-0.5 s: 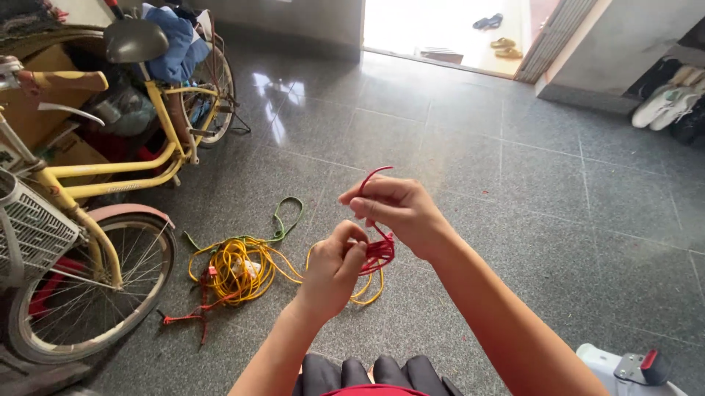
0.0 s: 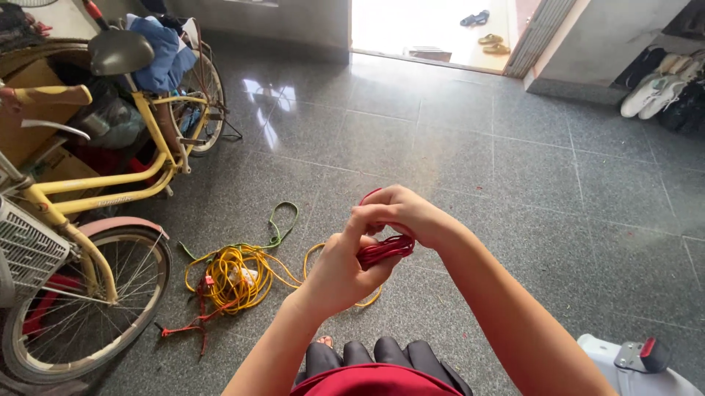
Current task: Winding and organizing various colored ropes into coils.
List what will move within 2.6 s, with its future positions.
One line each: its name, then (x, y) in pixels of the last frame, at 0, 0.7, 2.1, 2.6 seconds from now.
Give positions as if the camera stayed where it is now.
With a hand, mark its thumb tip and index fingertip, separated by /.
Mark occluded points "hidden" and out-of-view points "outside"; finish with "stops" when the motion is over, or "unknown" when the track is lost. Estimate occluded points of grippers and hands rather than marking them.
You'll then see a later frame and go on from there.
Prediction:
red rope coil: (386, 249) (374, 239) (353, 236) (340, 245)
left hand: (393, 261)/(383, 219) (373, 245)/(373, 215) (326, 222)/(345, 234) (328, 221)/(335, 236)
right hand: (359, 208)/(363, 222) (365, 209)/(364, 222) (349, 216)/(346, 180) (369, 211)/(365, 202)

